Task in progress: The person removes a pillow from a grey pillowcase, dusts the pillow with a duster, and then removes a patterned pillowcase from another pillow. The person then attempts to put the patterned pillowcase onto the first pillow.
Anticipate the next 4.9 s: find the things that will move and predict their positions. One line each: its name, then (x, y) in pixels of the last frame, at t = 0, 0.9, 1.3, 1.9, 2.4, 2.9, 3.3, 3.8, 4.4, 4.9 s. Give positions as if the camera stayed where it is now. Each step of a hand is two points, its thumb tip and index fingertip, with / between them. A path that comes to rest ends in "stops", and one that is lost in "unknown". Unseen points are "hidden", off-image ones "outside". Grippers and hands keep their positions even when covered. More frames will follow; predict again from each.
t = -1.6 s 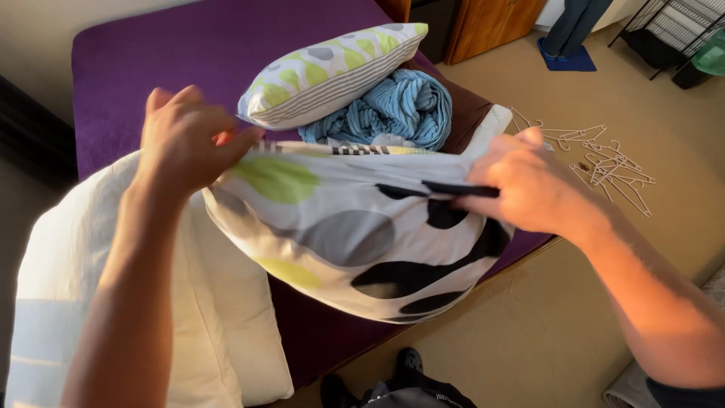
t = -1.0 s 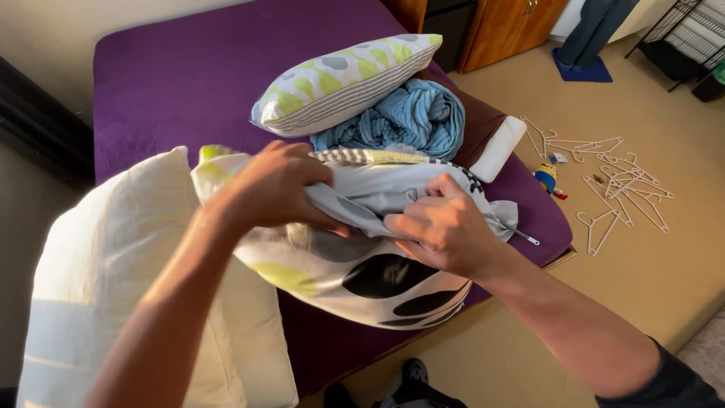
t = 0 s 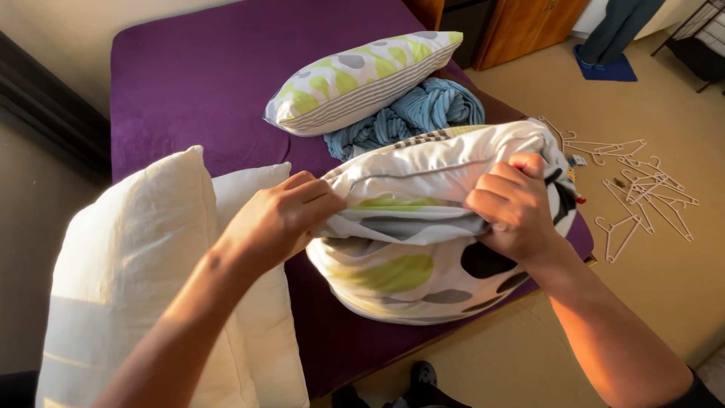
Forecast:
green, grey and black patterned pillowcase: (419, 261) (367, 266) (358, 267) (356, 258) (341, 249) (316, 274) (324, 262) (345, 270) (284, 297) (312, 294)
white pillow with grey piping: (425, 172) (369, 182) (347, 158) (298, 172) (349, 171) (333, 191) (345, 152) (331, 201) (342, 193) (381, 189)
left hand: (323, 222)/(337, 207) (260, 184)/(255, 198) (360, 220)/(371, 181) (412, 171)/(411, 132) (315, 117)/(299, 136) (289, 124)/(272, 142) (241, 237)/(252, 198) (224, 217)/(207, 200) (210, 255)/(180, 239) (209, 242)/(211, 235)
right hand: (471, 209)/(478, 209) (431, 247)/(412, 227) (390, 223)/(392, 200) (416, 188)/(433, 181) (439, 244)/(453, 225) (391, 276)/(399, 267) (385, 232)/(404, 207) (228, 282)/(228, 263) (260, 238)/(270, 217) (269, 245)/(270, 222)

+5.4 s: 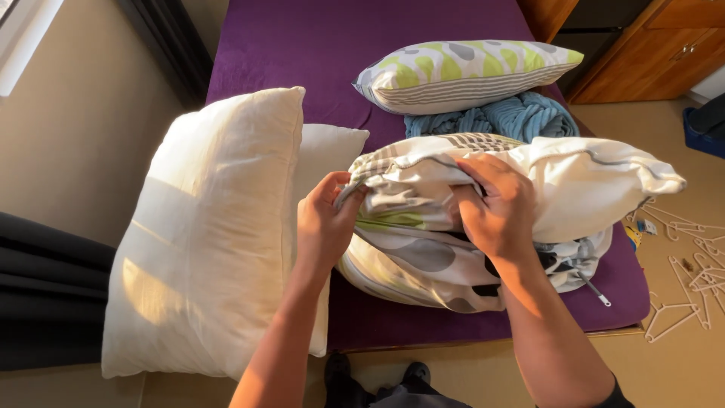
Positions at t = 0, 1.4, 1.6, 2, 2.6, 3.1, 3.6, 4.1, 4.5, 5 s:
green, grey and black patterned pillowcase: (425, 258) (384, 284) (379, 293) (429, 330) (458, 248) (446, 354) (407, 275) (387, 206) (396, 153) (397, 169)
white pillow with grey piping: (532, 193) (469, 222) (464, 228) (449, 258) (391, 333) (361, 343) (383, 179) (395, 85) (397, 112) (396, 139)
left hand: (363, 190)/(355, 183) (354, 161)/(362, 163) (364, 166)/(370, 182) (391, 168)/(378, 182) (529, 334)/(511, 300) (387, 278)/(391, 265) (436, 154)/(413, 133) (389, 177)/(384, 170) (371, 232)/(358, 205) (395, 260)/(390, 264)
right hand: (460, 183)/(451, 163) (358, 239)/(364, 226) (355, 263)/(365, 237) (567, 230)/(562, 220) (499, 228)/(476, 244) (431, 262)/(430, 264) (455, 244)/(460, 233) (423, 173)/(437, 144) (417, 234)/(429, 220) (470, 236)/(468, 239)

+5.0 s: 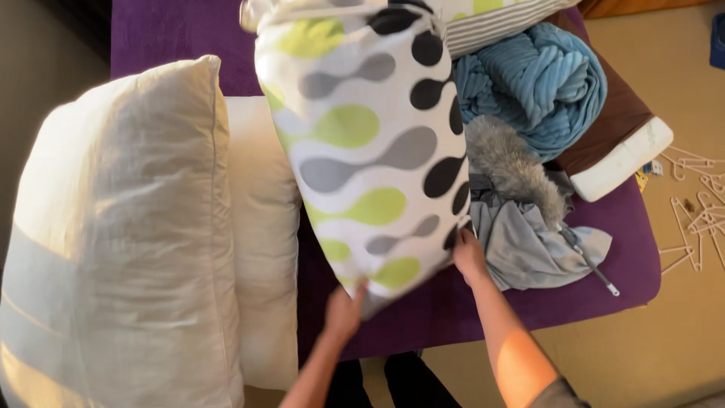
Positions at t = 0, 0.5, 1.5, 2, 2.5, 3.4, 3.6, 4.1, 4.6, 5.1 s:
green, grey and black patterned pillowcase: (368, 159) (369, 247) outside outside (482, 359) (376, 325) (410, 326) (415, 348) (381, 344) (349, 297)
white pillow with grey piping: (362, 119) (293, 114) (405, 270) (478, 276) (523, 248) (343, 206) (348, 209) (270, 298) (198, 337) (159, 362)
left hand: (366, 283)/(363, 281) (308, 246)/(282, 236) outside/(403, 380) (464, 222)/(413, 247) (566, 117)/(486, 159) (213, 272)/(228, 246) (213, 297)/(230, 264) (203, 401)/(90, 370) (269, 256)/(239, 258) (144, 348)/(158, 330)
right hand: (461, 232)/(459, 233) (467, 278)/(494, 269) (524, 380)/(543, 382) outside outside (471, 268)/(462, 273) (496, 254)/(488, 257) (428, 247)/(423, 239) (363, 272)/(365, 263) (420, 241)/(415, 253)

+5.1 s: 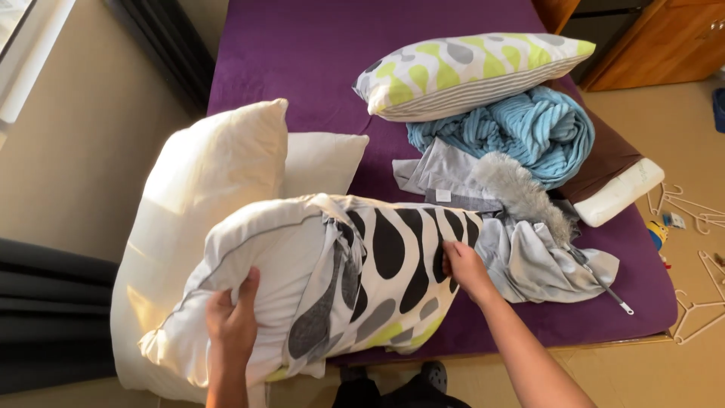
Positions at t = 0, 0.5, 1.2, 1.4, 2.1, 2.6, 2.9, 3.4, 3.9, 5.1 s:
green, grey and black patterned pillowcase: (385, 278) (382, 288) (458, 294) (481, 312) (424, 249) (434, 298) (388, 296) (364, 263) (365, 244) (385, 272)
white pillow with grey piping: (261, 283) (272, 282) (354, 314) (426, 250) (352, 258) (353, 291) (303, 289) (268, 279) (266, 251) (292, 289)
left hand: (256, 268)/(260, 264) (297, 283)/(295, 265) (420, 364)/(427, 340) (487, 301)/(490, 268) (331, 255)/(307, 258) (356, 349)/(351, 340) (306, 335)/(302, 323) (231, 295)/(236, 283) (286, 336)/(234, 292) (260, 399)/(257, 371)
right hand: (443, 232)/(439, 244) (357, 210)/(367, 213) (426, 220)/(427, 226) (481, 177)/(465, 184) (431, 334)/(433, 330) (380, 181)/(381, 193) (352, 204)/(348, 215) (373, 274)/(363, 279) (354, 293)/(342, 281) (353, 229)/(349, 229)

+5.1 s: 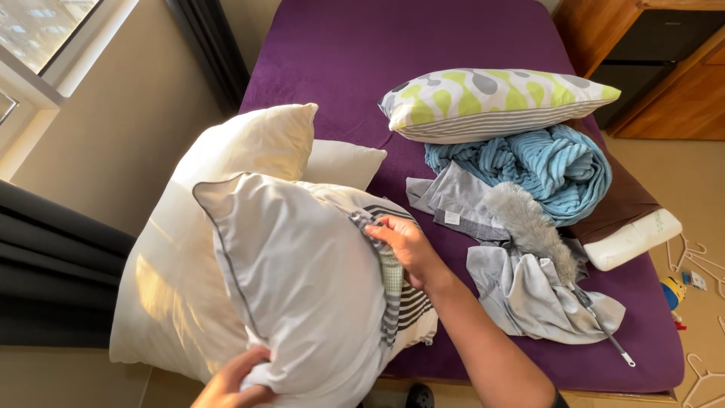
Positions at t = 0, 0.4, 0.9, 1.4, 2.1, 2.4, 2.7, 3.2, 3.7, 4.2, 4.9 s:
green, grey and black patterned pillowcase: (397, 278) (362, 277) (379, 244) (443, 264) (458, 263) (458, 256) (462, 263) (476, 264) (556, 280) (521, 302) (493, 247)
white pillow with grey piping: (306, 283) (266, 334) (324, 324) (332, 304) (354, 218) (374, 181) (351, 201) (364, 206) (392, 242) (366, 267) (351, 238)
left hand: (261, 382)/(262, 355) (248, 261)/(242, 256) (292, 319)/(296, 297) (264, 282)/(263, 256) (363, 307)/(350, 296) (345, 247)/(337, 240) (315, 214)/(312, 206) (399, 272)/(373, 246) (428, 239)/(414, 229) (416, 270)/(415, 259) (411, 309)/(402, 292)
right hand: (372, 232)/(368, 232) (330, 328)/(328, 333) (380, 250)/(381, 257) (435, 245)/(434, 249) (401, 315)/(405, 293) (400, 311)/(395, 306) (457, 301)/(452, 300) (419, 295)/(424, 277) (518, 262)/(511, 251) (426, 306)/(422, 307) (439, 325)/(445, 321)

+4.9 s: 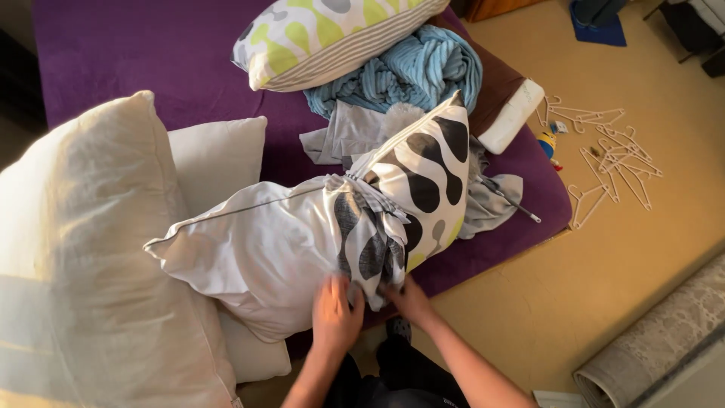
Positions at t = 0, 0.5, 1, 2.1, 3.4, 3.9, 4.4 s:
green, grey and black patterned pillowcase: (408, 193) (426, 206) (450, 226) (429, 177) (512, 223) (465, 198) (498, 179)
white pillow with grey piping: (266, 249) (293, 249) (329, 263) (293, 195) (351, 213) (339, 238) (373, 220)
left hand: (357, 291)/(342, 278) (341, 304)/(346, 300) (326, 297)/(336, 303) (341, 181)/(342, 167) (407, 237)/(397, 226) (401, 240)/(395, 233) (420, 220)/(400, 220)
right hand: (388, 287)/(391, 278) (423, 289)/(411, 273) (486, 264)/(478, 258) (386, 218)/(407, 188) (443, 226)/(435, 204) (431, 244)/(428, 241) (498, 206)/(496, 210)

